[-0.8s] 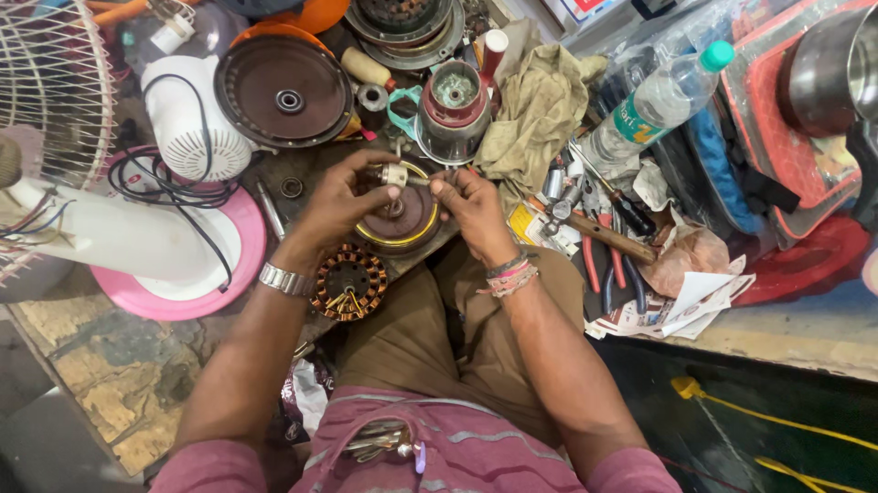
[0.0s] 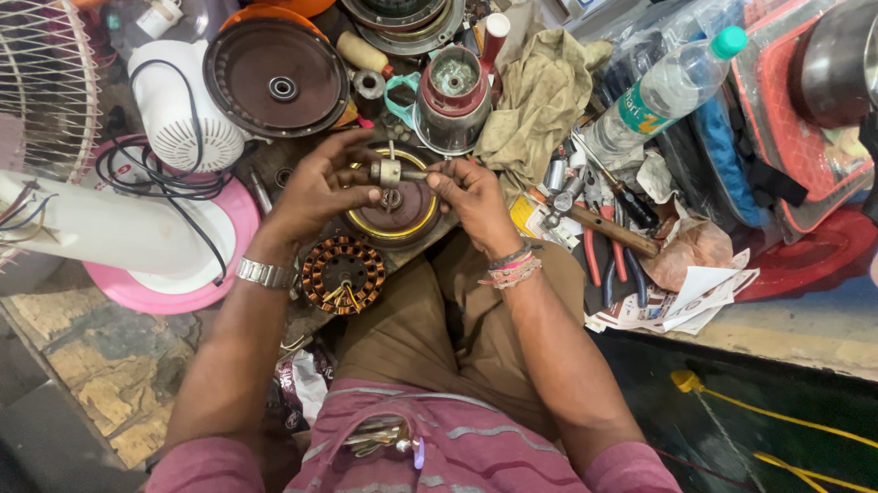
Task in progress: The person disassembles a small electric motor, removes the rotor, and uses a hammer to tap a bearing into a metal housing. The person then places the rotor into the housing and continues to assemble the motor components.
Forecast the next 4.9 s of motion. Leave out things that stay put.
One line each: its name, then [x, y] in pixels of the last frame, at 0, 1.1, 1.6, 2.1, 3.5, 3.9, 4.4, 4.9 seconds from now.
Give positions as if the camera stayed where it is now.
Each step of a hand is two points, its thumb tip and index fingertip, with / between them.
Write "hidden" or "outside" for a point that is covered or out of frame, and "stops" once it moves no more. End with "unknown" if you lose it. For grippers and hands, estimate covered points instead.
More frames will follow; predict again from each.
metal bearing puller with cylindrical collar and cross pins: [391, 173] [392, 167] [392, 165] [398, 154] [401, 182] [388, 186] [378, 196] [384, 189]
left hand: [376, 195]/[376, 142] [380, 164]/[384, 155] [381, 176]/[379, 141] [346, 164]/[343, 141] [335, 170]/[334, 144] [321, 180]/[313, 156] [362, 196]/[354, 160] [389, 188]/[386, 163]
right hand: [430, 176]/[426, 176] [445, 170]/[446, 160] [446, 166]/[446, 160] [449, 162]/[452, 155] [412, 164]/[421, 152] [396, 165]/[405, 153] [391, 186]/[385, 175] [399, 179]/[401, 168]

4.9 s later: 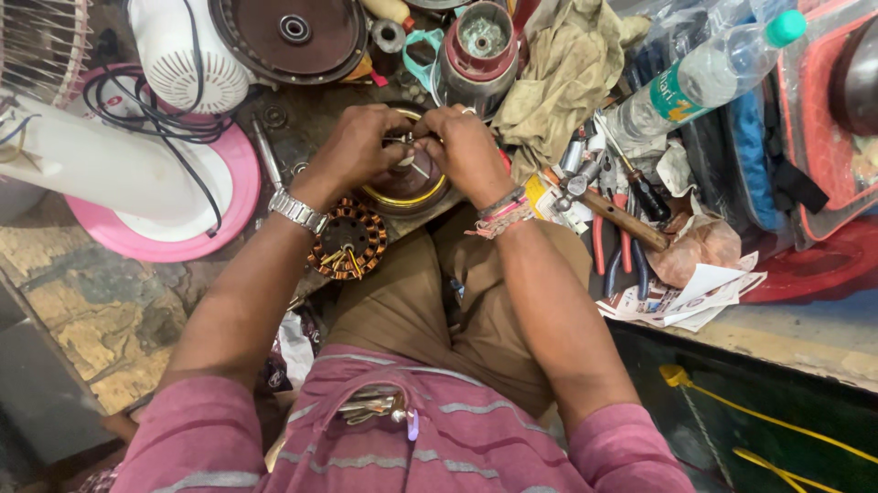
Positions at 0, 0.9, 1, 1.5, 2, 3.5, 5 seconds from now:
left hand: [408, 153]/[408, 127] [409, 143]/[404, 133] [409, 142]/[405, 131] [414, 125]/[406, 109] [421, 113]/[420, 96] [400, 153]/[404, 128] [408, 150]/[411, 135]
right hand: [420, 145]/[422, 134] [423, 147]/[416, 133] [422, 147]/[420, 133] [423, 146]/[418, 133] [421, 136]/[426, 124] [427, 149]/[405, 127] [409, 189]/[439, 165]

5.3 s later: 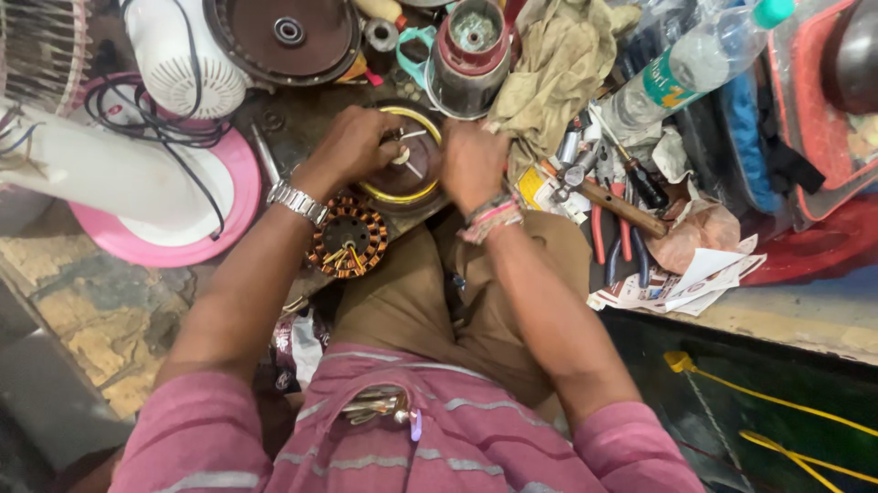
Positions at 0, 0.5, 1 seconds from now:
left hand: [402, 151]/[403, 130] [409, 158]/[406, 144] [414, 128]/[401, 156]
right hand: [439, 151]/[446, 139] [421, 143]/[421, 126] [440, 126]/[443, 115]

